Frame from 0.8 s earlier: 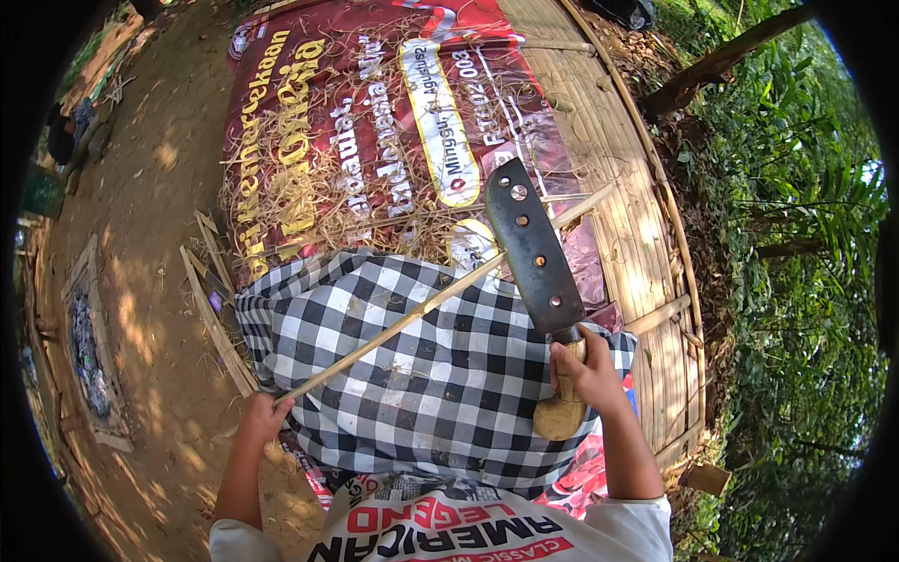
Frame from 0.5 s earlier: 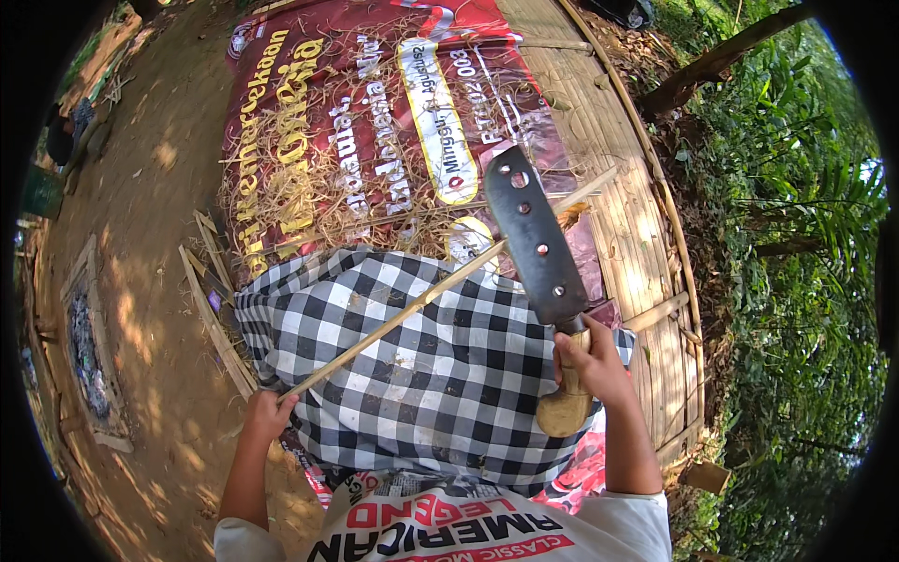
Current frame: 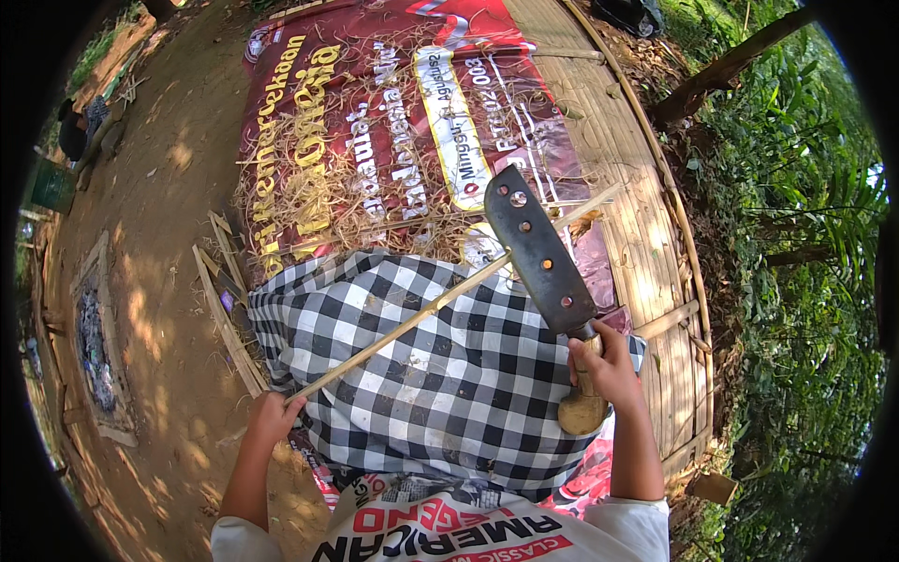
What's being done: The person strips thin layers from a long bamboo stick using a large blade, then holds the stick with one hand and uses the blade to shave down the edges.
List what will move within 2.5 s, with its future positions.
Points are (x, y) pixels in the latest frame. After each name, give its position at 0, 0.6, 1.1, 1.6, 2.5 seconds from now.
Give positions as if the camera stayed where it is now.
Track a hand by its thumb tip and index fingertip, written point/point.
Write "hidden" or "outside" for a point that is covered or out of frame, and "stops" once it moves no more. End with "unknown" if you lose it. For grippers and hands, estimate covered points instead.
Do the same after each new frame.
long thin bamboo stick: (458, 289) (448, 286) (465, 271) (447, 282) (468, 259)
large perforated blade with wooden handle: (555, 285) (540, 305) (582, 281) (503, 320) (443, 336)
right hand: (568, 340)/(569, 336) (552, 355)/(554, 350) (557, 350)/(561, 343) (518, 384)/(522, 364) (490, 400)/(492, 376)

